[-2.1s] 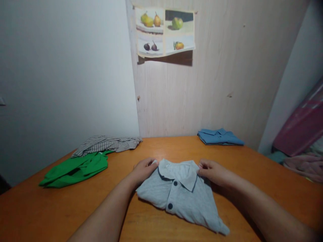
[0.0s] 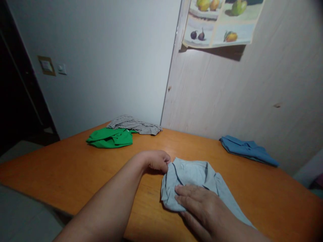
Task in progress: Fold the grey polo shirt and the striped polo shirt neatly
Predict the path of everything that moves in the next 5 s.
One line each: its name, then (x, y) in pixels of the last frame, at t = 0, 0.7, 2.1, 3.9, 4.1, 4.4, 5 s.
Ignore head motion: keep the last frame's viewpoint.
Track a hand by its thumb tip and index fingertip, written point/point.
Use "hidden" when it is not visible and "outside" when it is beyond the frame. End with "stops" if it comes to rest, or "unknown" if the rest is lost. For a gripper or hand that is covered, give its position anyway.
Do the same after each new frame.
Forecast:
right hand: (186, 214)/(172, 202) (174, 187)/(178, 195) (173, 191)/(177, 199) (172, 203)/(166, 183) (172, 204)/(163, 189) (169, 206)/(160, 198) (172, 227)/(159, 225)

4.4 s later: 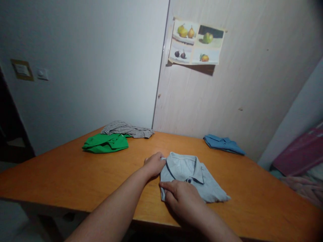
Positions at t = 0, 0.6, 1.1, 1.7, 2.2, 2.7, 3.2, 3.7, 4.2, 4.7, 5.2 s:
grey polo shirt: (189, 179) (187, 180) (183, 178) (188, 176) (182, 174) (182, 173) (180, 174) (182, 175) (182, 175) (187, 174) (191, 173)
left hand: (165, 161)/(164, 162) (164, 160)/(163, 162) (165, 158)/(163, 159) (164, 146)/(161, 144) (205, 169)/(201, 163) (205, 176)/(200, 166) (202, 181)/(202, 168) (203, 181)/(199, 169) (202, 181)/(198, 169) (213, 186)/(222, 186) (212, 191)/(215, 194)
right hand: (168, 192)/(160, 189) (172, 206)/(161, 207) (187, 200)/(181, 197) (220, 187)/(212, 184) (207, 163)/(209, 166) (201, 170)/(201, 169) (198, 166)/(201, 168) (211, 168)/(213, 169) (210, 170)/(211, 172) (211, 170)/(214, 171) (214, 170)/(217, 169)

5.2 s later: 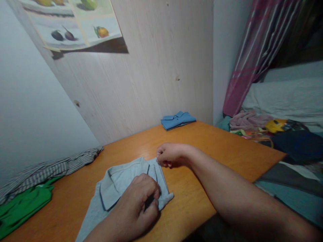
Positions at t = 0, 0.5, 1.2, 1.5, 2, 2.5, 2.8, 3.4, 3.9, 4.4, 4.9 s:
left hand: (154, 202)/(158, 204) (151, 199)/(153, 201) (151, 196)/(147, 198) (155, 196)/(151, 199) (160, 201)/(157, 200) (154, 191)/(152, 189) (154, 190)/(152, 186) (150, 186)/(151, 188) (147, 181)/(146, 183) stops
right hand: (162, 164)/(163, 163) (159, 165)/(160, 164) (159, 183)/(157, 180) (162, 191)/(158, 186) (164, 194)/(160, 189) (160, 187)/(157, 186) (158, 186)/(155, 184) (154, 191)/(161, 190) (161, 192)/(163, 187) (162, 204)/(160, 197) (162, 212)/(165, 202)

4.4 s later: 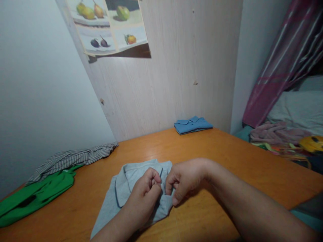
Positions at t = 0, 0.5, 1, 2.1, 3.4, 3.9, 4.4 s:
grey polo shirt: (136, 196) (136, 195) (137, 197) (138, 197) (144, 199) (147, 196) (147, 197)
left hand: (160, 184)/(160, 185) (160, 185)/(159, 185) (163, 183)/(160, 182) (179, 235)/(192, 218) (120, 169)/(126, 169) (126, 171)/(128, 165) (133, 173)/(130, 165)
right hand: (177, 211)/(174, 202) (177, 220)/(179, 210) (169, 174)/(171, 174) (167, 173)/(170, 173) (166, 170)/(167, 170) (170, 168)/(168, 169) (176, 177)/(173, 180)

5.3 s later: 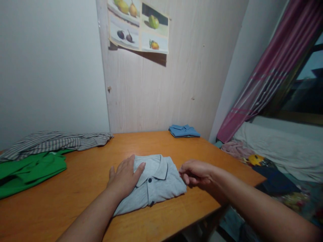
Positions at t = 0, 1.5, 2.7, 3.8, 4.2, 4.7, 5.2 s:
left hand: (143, 165)/(134, 157) (144, 166)/(135, 158) (137, 160)/(133, 157) (132, 162)/(132, 164) (130, 162)/(129, 166) (133, 157)/(130, 166) (130, 157)/(129, 164)
right hand: (181, 173)/(185, 179) (189, 192)/(191, 193) (169, 175)/(167, 167) (143, 171)/(142, 160) (141, 186)/(135, 179) stops

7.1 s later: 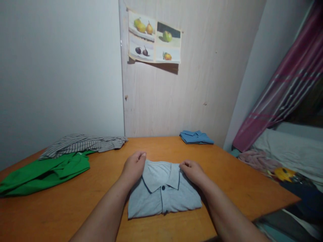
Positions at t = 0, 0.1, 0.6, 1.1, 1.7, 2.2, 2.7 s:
left hand: (146, 154)/(148, 157) (136, 155)/(137, 156) (137, 176)/(137, 175) (138, 171)/(136, 171) (160, 175)/(157, 167) (152, 168)/(151, 165) (124, 214)/(123, 217)
right hand: (181, 168)/(181, 171) (181, 170)/(182, 173) (181, 172)/(182, 175) (182, 169)/(183, 170) (170, 177)/(167, 168) (174, 174)/(173, 165) (196, 192)/(201, 200)

